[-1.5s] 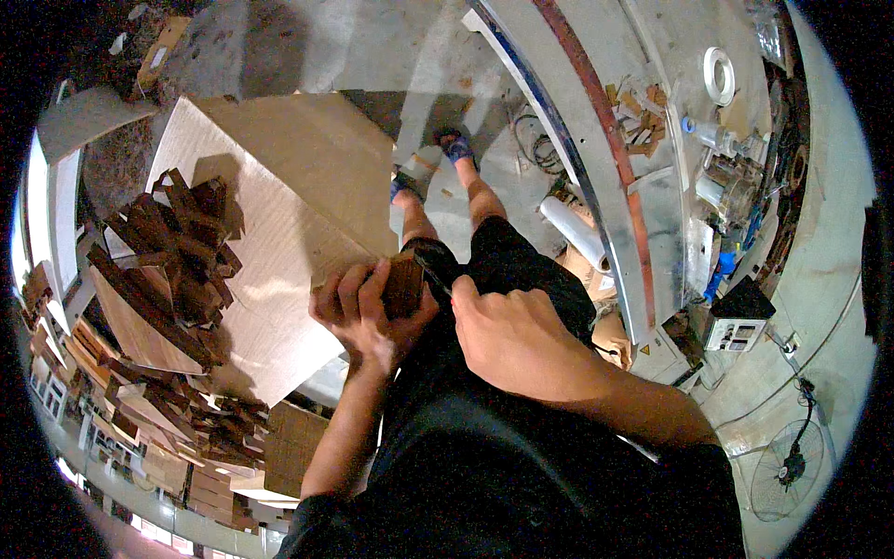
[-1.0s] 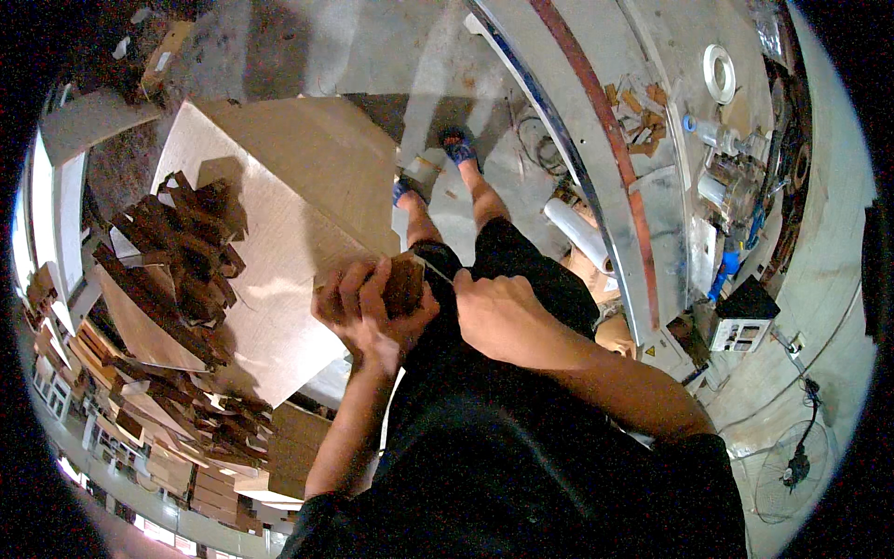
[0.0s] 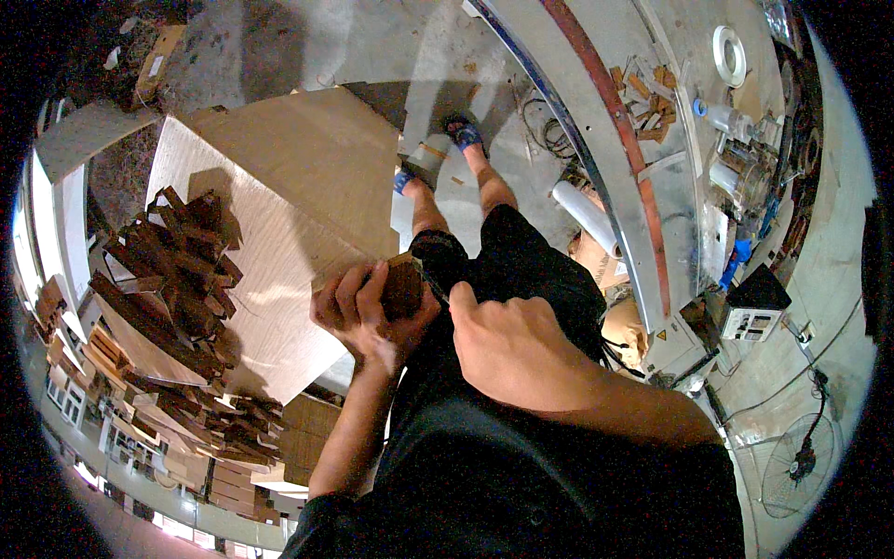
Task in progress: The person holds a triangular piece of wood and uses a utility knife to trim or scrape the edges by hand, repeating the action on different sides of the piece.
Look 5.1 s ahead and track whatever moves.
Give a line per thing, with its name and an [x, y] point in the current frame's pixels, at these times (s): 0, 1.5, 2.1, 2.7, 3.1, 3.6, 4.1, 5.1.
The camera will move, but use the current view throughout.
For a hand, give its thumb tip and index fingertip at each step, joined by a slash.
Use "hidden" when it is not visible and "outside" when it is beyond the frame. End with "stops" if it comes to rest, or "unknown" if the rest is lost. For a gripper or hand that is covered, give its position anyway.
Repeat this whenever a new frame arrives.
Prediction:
triangular brown wood piece: [395, 286] [395, 287] [397, 284] [352, 298] [364, 285] [362, 275] [390, 254] [381, 262]
red and black utility knife: [451, 302] [451, 302] [511, 243] [511, 226] [522, 244] [518, 220] [499, 226] [485, 232]
left hand: [418, 286]/[384, 265] [419, 288]/[385, 266] [426, 286]/[386, 258] [375, 330]/[365, 280] [354, 274]/[357, 240] [349, 264]/[335, 237] [419, 237]/[382, 226] [425, 235]/[386, 221]
right hand: [470, 332]/[475, 304] [475, 329]/[477, 306] [515, 259]/[532, 246] [514, 239]/[531, 231] [523, 253]/[537, 242] [527, 240]/[530, 213] [500, 242]/[511, 224] [486, 250]/[500, 237]

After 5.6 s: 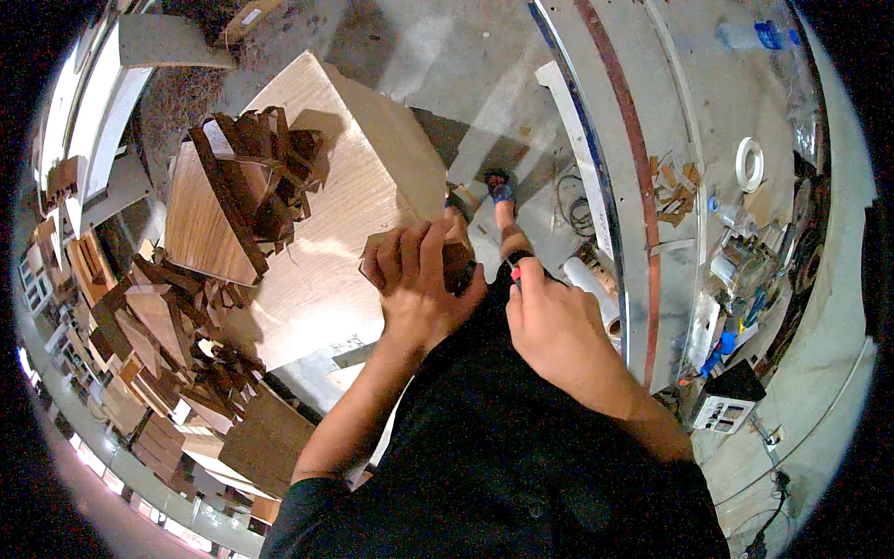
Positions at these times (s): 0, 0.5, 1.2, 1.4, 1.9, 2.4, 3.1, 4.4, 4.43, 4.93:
triangular brown wood piece: [444, 263] [440, 275] [439, 277] [440, 276] [442, 274] [439, 284] [433, 273] [435, 281] stops
red and black utility knife: [515, 273] [480, 284] [477, 291] [475, 287] [478, 290] [495, 278] [516, 257] [469, 293] [469, 294] [474, 289]
left hand: [473, 268]/[447, 222] [462, 289]/[445, 245] [456, 285]/[444, 250] [454, 284]/[443, 253] [460, 281]/[447, 252] [456, 291]/[442, 265] [451, 278]/[438, 248] [450, 287]/[452, 256] stops
right hand: [518, 291]/[530, 281] [490, 310]/[500, 299] [490, 324]/[498, 312] [487, 321]/[495, 309] [488, 318]/[496, 308] [499, 292]/[511, 288] [517, 278]/[513, 272] [481, 318]/[489, 308] stops

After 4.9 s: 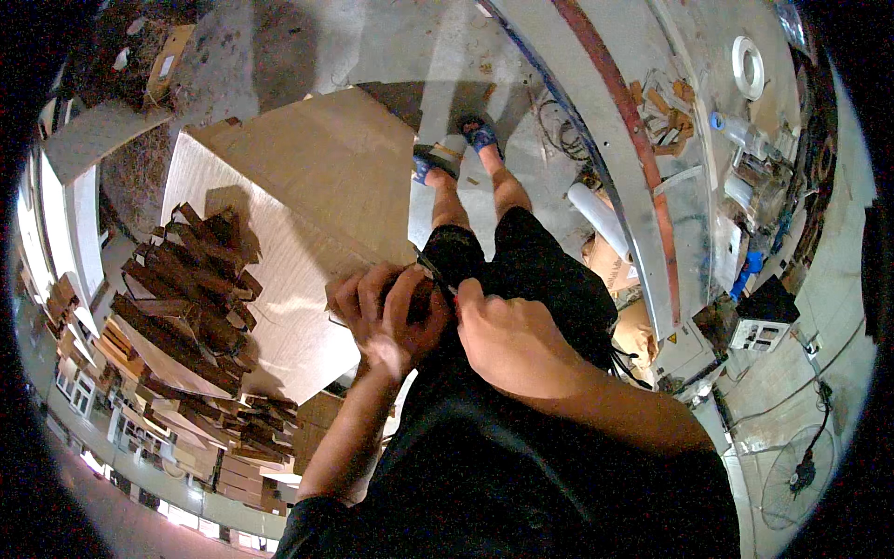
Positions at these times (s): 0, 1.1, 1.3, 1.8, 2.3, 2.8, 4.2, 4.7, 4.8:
red and black utility knife: [455, 292] [449, 293] [451, 298] [447, 293] [446, 280] [469, 251] [448, 299] stops
left hand: [428, 291]/[419, 269] [430, 291]/[417, 262] [426, 292]/[416, 262] [426, 292]/[413, 262] [424, 288]/[408, 257] [427, 286]/[404, 257] [424, 290]/[410, 264] [425, 296]/[418, 266] [425, 294]/[417, 268]
right hand: [475, 320]/[479, 307] [468, 321]/[471, 299] [470, 323]/[473, 304] [464, 314]/[468, 297] [459, 301]/[470, 291] [440, 254]/[446, 267] [459, 321]/[475, 311] [465, 324]/[475, 312] [465, 327]/[477, 316]

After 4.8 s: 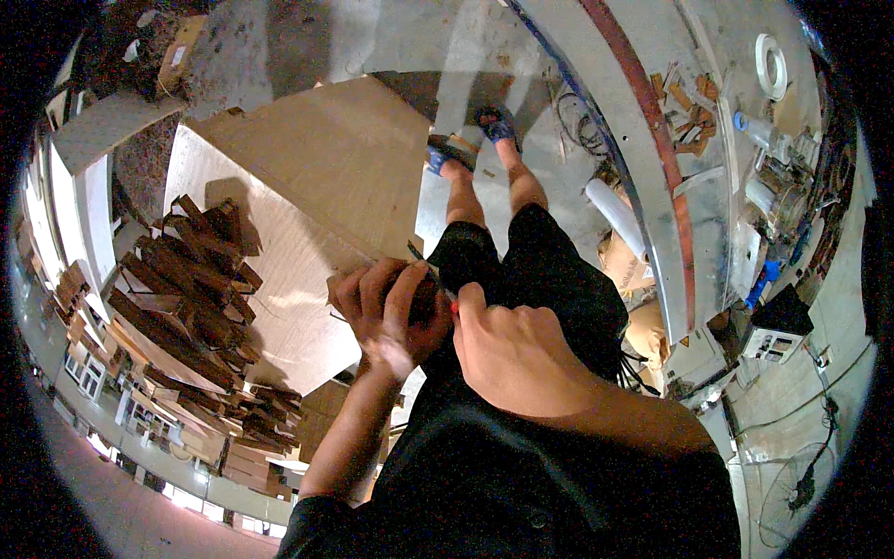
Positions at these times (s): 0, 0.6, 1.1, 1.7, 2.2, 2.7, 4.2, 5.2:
triangular brown wood piece: [418, 296] [417, 295] [414, 293] [415, 294] [417, 294] [415, 294] [411, 279] [442, 466]
red and black utility knife: [453, 303] [450, 299] [447, 296] [451, 296] [451, 296] [452, 296] [517, 208] [504, 455]
left hand: [432, 293]/[423, 266] [435, 294]/[421, 263] [433, 292]/[418, 263] [436, 294]/[419, 265] [438, 292]/[421, 262] [434, 290]/[418, 262] [436, 271]/[411, 249] [507, 434]/[381, 471]
right hand: [470, 329]/[483, 318] [462, 323]/[480, 314] [461, 320]/[477, 308] [462, 319]/[478, 308] [460, 316]/[477, 307] [459, 318]/[479, 306] [504, 237]/[508, 220] [489, 486]/[469, 446]

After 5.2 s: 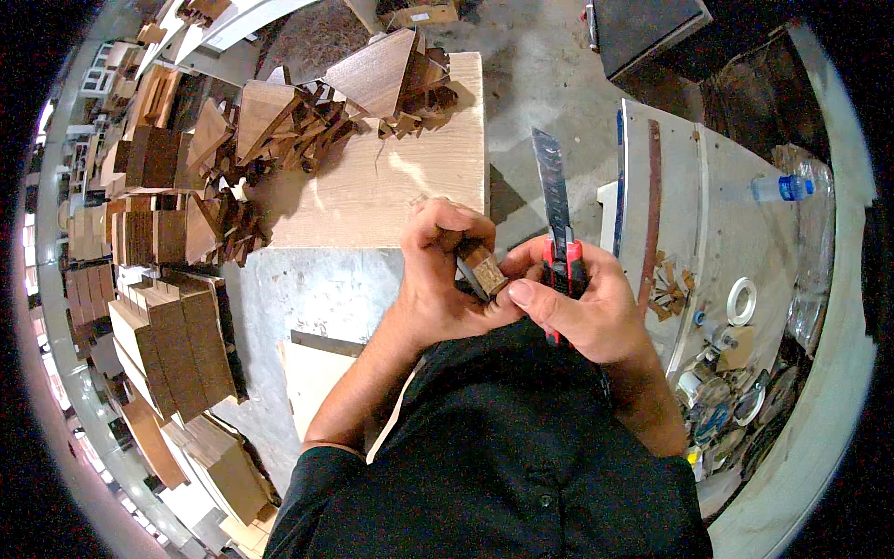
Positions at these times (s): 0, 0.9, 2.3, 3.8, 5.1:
triangular brown wood piece: [479, 268] [509, 285] [452, 239] [462, 253] [461, 251]
red and black utility knife: [562, 249] [584, 251] [487, 272] [488, 257] [488, 258]
left hand: [530, 287]/[461, 218] [527, 299]/[499, 191] [438, 225]/[448, 201] [467, 267]/[480, 233] [468, 266]/[480, 229]
right hand: [517, 290]/[507, 271] [538, 288]/[530, 247] [471, 269]/[477, 284] [498, 278]/[504, 283] [496, 278]/[503, 280]

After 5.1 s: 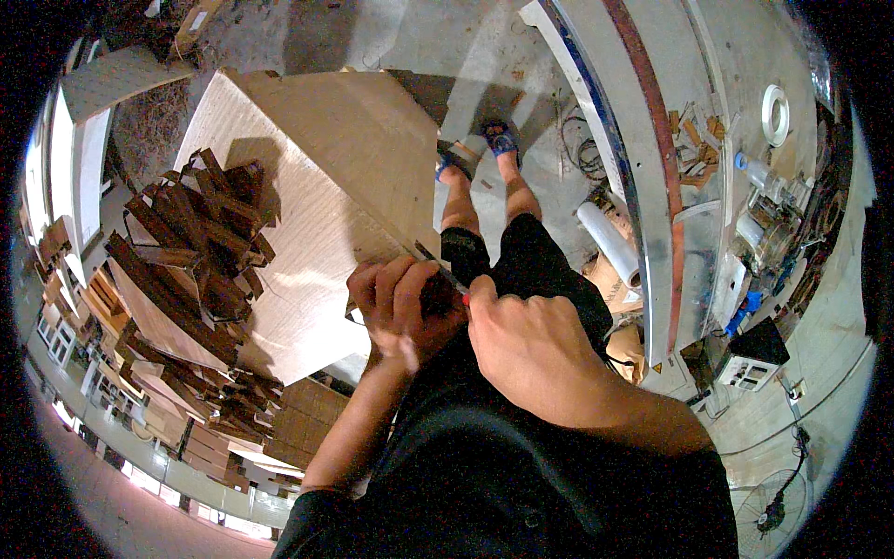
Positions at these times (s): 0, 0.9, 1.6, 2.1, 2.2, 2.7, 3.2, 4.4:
triangular brown wood piece: [430, 295] [430, 293] [430, 290] [431, 287] [430, 289] [424, 283] [419, 274] [395, 277]
red and black utility knife: [465, 295] [467, 293] [464, 288] [465, 279] [466, 275] [473, 244] [472, 195] [486, 252]
left hand: [450, 290]/[431, 265] [447, 290]/[434, 263] [446, 284]/[431, 257] [442, 284]/[431, 254] [445, 286]/[431, 254] [445, 283]/[416, 259] [445, 262]/[396, 236] [367, 325]/[364, 301]
right hand: [489, 319]/[498, 309] [487, 315]/[499, 305] [482, 305]/[496, 297] [480, 294]/[494, 286] [478, 285]/[495, 278] [449, 251]/[453, 259] [450, 217]/[447, 211] [467, 291]/[472, 266]

